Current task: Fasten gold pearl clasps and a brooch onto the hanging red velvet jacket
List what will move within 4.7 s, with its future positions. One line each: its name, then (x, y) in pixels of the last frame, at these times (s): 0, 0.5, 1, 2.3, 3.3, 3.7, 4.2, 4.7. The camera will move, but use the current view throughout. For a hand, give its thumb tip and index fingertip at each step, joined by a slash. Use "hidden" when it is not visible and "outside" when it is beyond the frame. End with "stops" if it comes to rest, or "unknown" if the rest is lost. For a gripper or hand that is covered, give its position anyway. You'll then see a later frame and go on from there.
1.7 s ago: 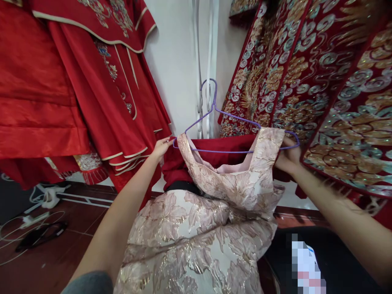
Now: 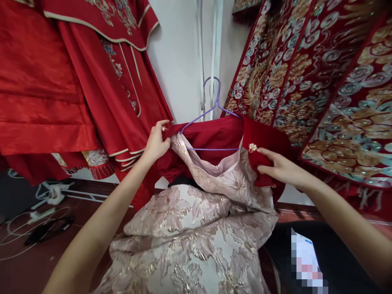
red velvet jacket: (227, 139) (228, 141) (226, 149) (228, 148) (228, 149) (228, 148) (230, 150) (233, 159)
left hand: (172, 138)/(172, 124) (183, 139)/(180, 136) (212, 155)/(214, 149) (220, 156)/(219, 154) (220, 157)/(217, 156) (244, 185)/(234, 165) (279, 210)/(278, 202) (257, 216)/(250, 236)
right hand: (254, 169)/(251, 159) (237, 154)/(234, 146) (227, 163)/(222, 155) (226, 150)/(218, 146) (226, 169)/(227, 148) (255, 168)/(259, 154) (282, 173)/(284, 165) (280, 175)/(280, 172)

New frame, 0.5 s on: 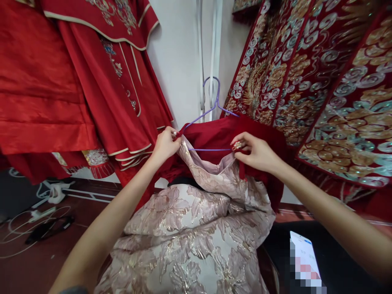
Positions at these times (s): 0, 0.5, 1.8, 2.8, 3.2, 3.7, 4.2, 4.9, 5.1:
red velvet jacket: (227, 140) (225, 149) (227, 147) (227, 148) (227, 148) (229, 149) (232, 158) stops
left hand: (182, 139)/(179, 135) (211, 154)/(213, 149) (219, 156)/(218, 154) (219, 156)/(216, 156) (242, 184)/(233, 164) (277, 209)/(277, 201) (255, 215)/(248, 234) unknown
right hand: (236, 154)/(233, 145) (226, 162)/(221, 155) (225, 150)/(217, 146) (225, 168)/(226, 147) (254, 167)/(258, 153) (280, 172)/(282, 165) (279, 175)/(278, 171) (246, 181)/(244, 165) (238, 177)/(236, 163)

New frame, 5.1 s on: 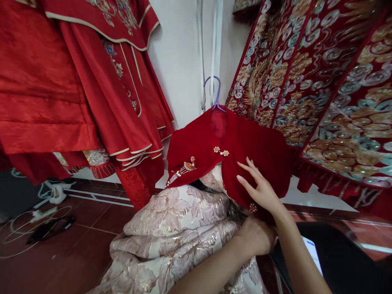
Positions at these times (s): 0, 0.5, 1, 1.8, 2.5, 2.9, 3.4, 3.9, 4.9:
left hand: (279, 236)/(280, 229) (293, 253)/(274, 256) (238, 186)/(235, 185) (223, 177)/(222, 173) (199, 171)/(194, 163) (200, 168)/(196, 160) (197, 164)/(197, 161) (193, 168)/(194, 165) (191, 176)/(178, 160)
right hand: (239, 177)/(238, 162) (242, 156)/(239, 150) (252, 166)/(247, 165) (224, 185)/(225, 180) (210, 176)/(206, 170) (201, 162)/(198, 158) (202, 161)/(197, 159) (211, 171)/(205, 166) (209, 191)/(211, 190)

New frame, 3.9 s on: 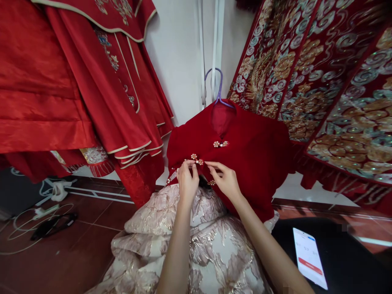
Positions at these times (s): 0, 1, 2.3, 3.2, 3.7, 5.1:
left hand: (193, 166)/(195, 163) (192, 174)/(178, 158) (185, 176)/(184, 168) (201, 190)/(204, 188) (198, 191)/(201, 186) (190, 177)/(195, 169)
right hand: (212, 169)/(206, 163) (210, 189)/(211, 187) (215, 191)/(215, 189) (203, 185)/(204, 183) (209, 186)/(210, 185) (228, 174)/(228, 173)

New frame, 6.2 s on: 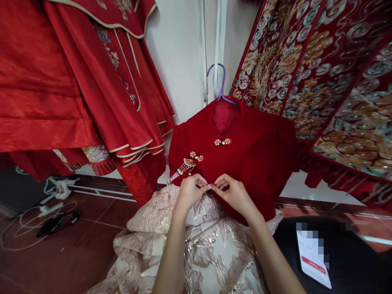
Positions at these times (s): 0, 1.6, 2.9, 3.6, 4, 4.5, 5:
red velvet jacket: (233, 157) (233, 158) (234, 157) (232, 157) (232, 135) (233, 132) (230, 142)
left hand: (211, 187)/(207, 186) (194, 166)/(194, 164) (229, 149)/(231, 149) (224, 138)/(223, 137) (199, 136)/(202, 139) (197, 130)/(195, 132) (188, 131)/(182, 136)
right hand: (214, 187)/(216, 185) (278, 225)/(288, 236) (249, 239)/(244, 238) (228, 129)/(233, 119) (237, 132)/(266, 118) (247, 116)/(266, 114) unknown

